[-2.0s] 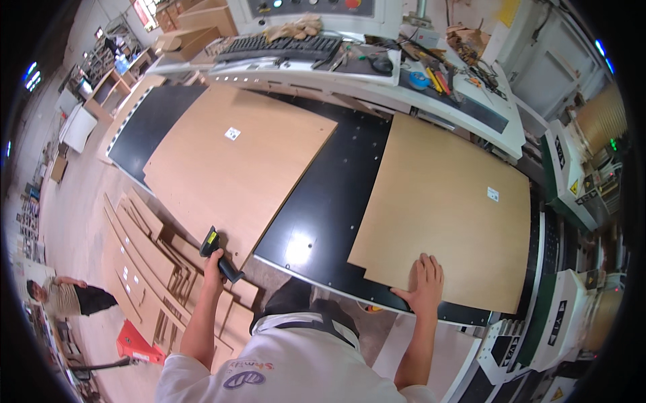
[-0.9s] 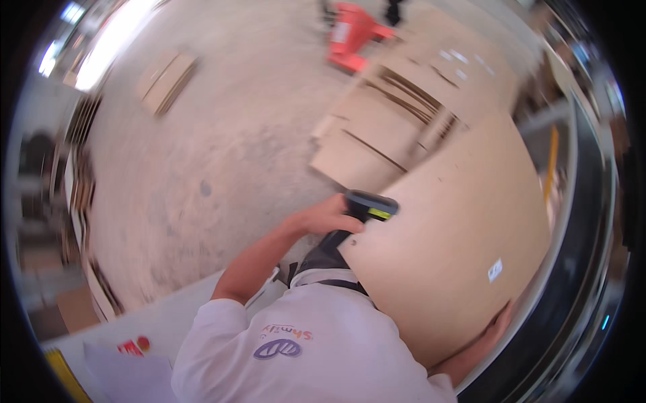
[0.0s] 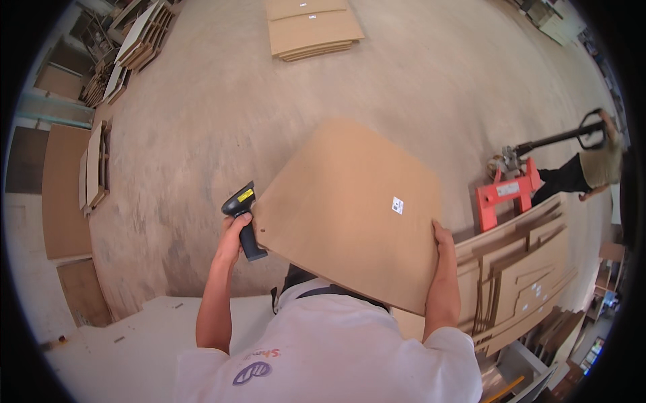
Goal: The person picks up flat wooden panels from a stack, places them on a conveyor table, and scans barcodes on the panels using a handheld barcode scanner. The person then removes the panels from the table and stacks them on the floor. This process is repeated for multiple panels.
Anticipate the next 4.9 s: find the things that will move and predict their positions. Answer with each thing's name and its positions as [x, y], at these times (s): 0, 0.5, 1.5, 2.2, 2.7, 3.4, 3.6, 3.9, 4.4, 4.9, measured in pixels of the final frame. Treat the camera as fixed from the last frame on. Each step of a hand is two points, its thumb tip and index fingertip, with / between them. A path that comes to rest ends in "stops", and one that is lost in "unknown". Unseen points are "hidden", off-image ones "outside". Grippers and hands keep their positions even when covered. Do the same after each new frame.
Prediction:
black handheld barcode scanner: [242, 216] [228, 96] [267, 66] [281, 104] [260, 95] [417, 217] [413, 195] [460, 217] [505, 249] [519, 269]
large wooden panel: [353, 212] [320, 125] [321, 45] [325, 32] [325, 32] [325, 32] [325, 32] [325, 32] hidden hidden
left hand: [247, 213]/[251, 219] [230, 90]/[234, 100] [270, 64]/[269, 72] [281, 105]/[276, 108] [261, 100]/[261, 97] [412, 222]/[411, 212] [411, 200]/[410, 189] [457, 223]/[454, 212] [503, 254]/[502, 247] [517, 271]/[516, 267]
right hand: [432, 219]/[433, 229] [395, 134]/[400, 150] [325, 55]/[326, 61] [360, 146]/[365, 149] [331, 217]/[332, 223] [334, 306]/[329, 306] [332, 311]/[327, 311] [378, 320]/[371, 328] [498, 303]/[499, 313] [511, 288]/[511, 300]

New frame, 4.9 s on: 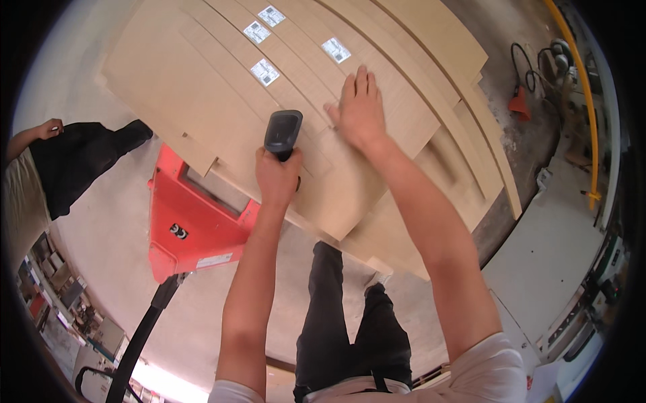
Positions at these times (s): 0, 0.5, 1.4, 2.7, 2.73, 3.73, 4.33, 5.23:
black handheld barcode scanner: [283, 139] [303, 195] [346, 233] [482, 339] [487, 338] [594, 219] [613, 142] hidden
narrow wooden strip: [328, 42] [340, 94] [367, 156] [529, 318] [533, 318] [619, 205] hidden hidden
bundle of narrow wooden strips: [271, 52] [271, 52] [326, 161] [523, 313] [528, 312] [610, 191] hidden hidden
left hand: [296, 150]/[286, 149] [315, 206]/[303, 202] [350, 249]/[343, 237] [480, 349]/[486, 334] [485, 348]/[491, 333] [596, 225]/[594, 216] [615, 146]/[608, 146] unknown
right hand: [331, 105]/[355, 74] [354, 188]/[379, 156] [377, 216]/[395, 203] [484, 349]/[488, 333] [488, 348]/[491, 333] [593, 223]/[591, 212] [607, 153]/[607, 145] unknown

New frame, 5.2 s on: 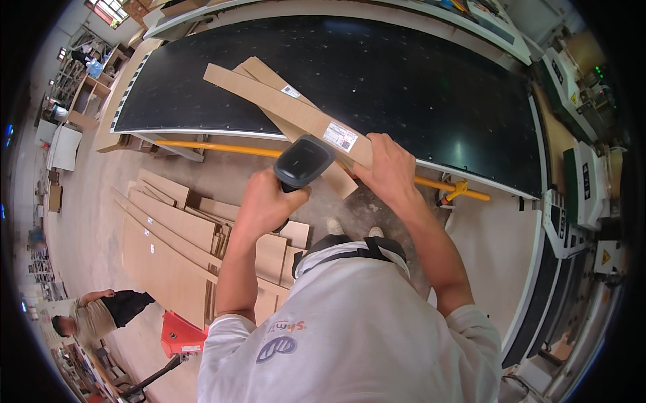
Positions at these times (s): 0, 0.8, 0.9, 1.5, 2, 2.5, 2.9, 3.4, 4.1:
black handheld barcode scanner: [301, 169] [303, 172] [305, 172] [330, 125] [327, 120] [288, 102] [287, 95] [290, 100] [277, 103]
narrow wooden strip: [291, 111] [347, 103] [350, 100] [329, 121] [322, 115] [290, 103] [295, 103] [299, 107] [290, 106]
bundle of narrow wooden strips: [286, 116] [286, 116] [286, 116] [287, 110] [284, 112] [258, 102] [258, 100] [259, 107] [260, 101]
yellow air blow gun: [457, 190] [457, 190] [457, 190] [457, 190] [457, 190] [451, 190] [523, 231] [463, 188] [515, 199]
left hand: [304, 191]/[294, 186] [311, 181]/[307, 177] [313, 180]/[311, 164] [337, 125]/[339, 129] [334, 118]/[333, 121] [293, 100]/[296, 107] [291, 92]/[295, 103] [295, 96]/[300, 104] [282, 96]/[284, 99]
right hand: [359, 162]/[372, 139] [385, 172]/[399, 161] [387, 176]/[402, 165] [413, 205]/[420, 200] [429, 187]/[428, 191] [442, 191]/[443, 192] [519, 237]/[513, 231] [457, 215]/[446, 217] [483, 210]/[472, 215]

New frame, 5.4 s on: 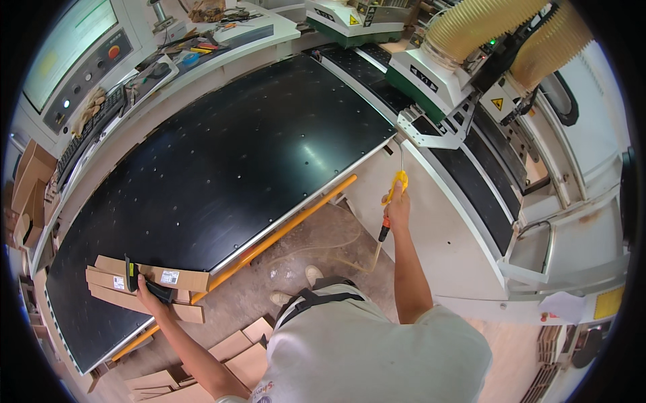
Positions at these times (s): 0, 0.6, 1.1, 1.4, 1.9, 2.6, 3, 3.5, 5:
black handheld barcode scanner: [140, 281] [144, 277] [146, 273] [148, 274] [146, 278] [145, 283] [145, 282] [141, 285] [141, 295]
narrow wooden strip: [151, 274] [154, 275] [154, 273] [154, 273] [153, 272] [153, 275] [154, 275] [153, 277] [154, 288]
yellow air blow gun: [399, 185] [299, 250] [289, 279] [286, 277] [351, 198] [388, 185] [318, 236] [403, 183] hidden
left hand: [139, 276]/[142, 271] [142, 274]/[149, 271] [146, 270]/[156, 270] [147, 272]/[154, 270] [144, 274]/[149, 272] [142, 279]/[145, 276] [141, 279]/[144, 276] [139, 278]/[140, 273] [139, 291]/[142, 289]
right hand: [399, 181]/[389, 192] [308, 243]/[313, 262] [301, 271]/[305, 285] [301, 271]/[312, 284] [349, 196]/[346, 208] [383, 183]/[378, 192] [325, 233]/[334, 250] [400, 178]/[395, 184] [356, 107]/[366, 97]

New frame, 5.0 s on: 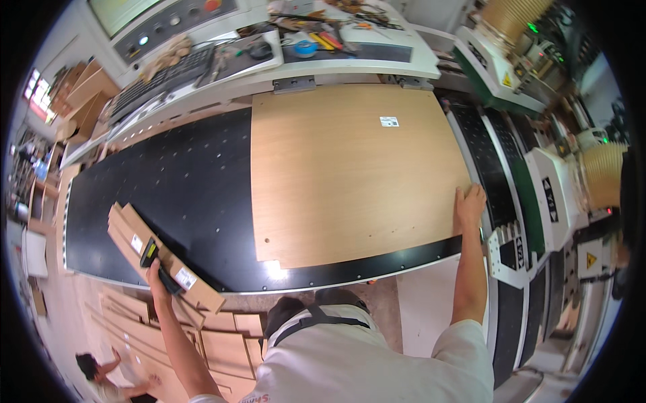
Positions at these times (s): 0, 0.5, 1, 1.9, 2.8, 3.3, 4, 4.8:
black handheld barcode scanner: [156, 262] [157, 260] [187, 244] [258, 247] [253, 247] [253, 248] [253, 283] [258, 324]
large notched wooden panel: [355, 171] [339, 190] [340, 197] [340, 197] [340, 197] [340, 197] [338, 197] [341, 218]
narrow wooden strip: [172, 262] [170, 261] [208, 243] [366, 106] [388, 104] [393, 99] [398, 99] [409, 98]
left hand: [155, 259]/[160, 256] [156, 256]/[165, 259] [191, 242]/[188, 229] [265, 246]/[264, 244] [257, 245]/[259, 249] [256, 247]/[258, 250] [257, 283]/[255, 279] [263, 325]/[256, 315]
right hand: [460, 191]/[475, 185] [442, 235]/[459, 226] [397, 237]/[411, 216] [399, 118]/[404, 110] [390, 107]/[404, 104] [401, 106]/[413, 104] [411, 113]/[416, 108] [447, 163]/[459, 169]

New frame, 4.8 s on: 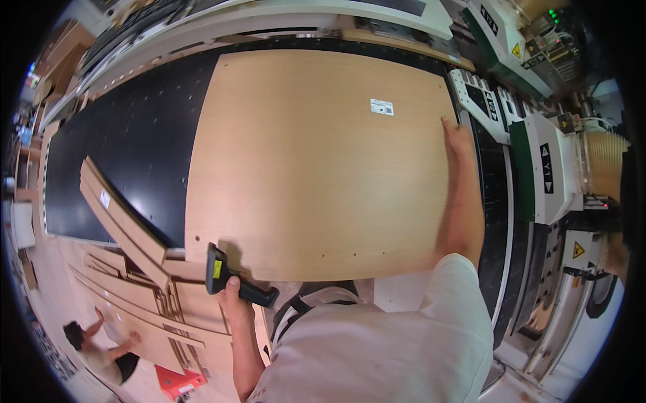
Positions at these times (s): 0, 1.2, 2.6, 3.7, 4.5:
black handheld barcode scanner: [228, 277] outside outside outside outside
large notched wooden panel: [323, 161] outside outside outside hidden
left hand: [233, 278]/[226, 267] outside outside outside outside
right hand: [442, 118]/[454, 127] [211, 355]/[209, 337] outside outside outside

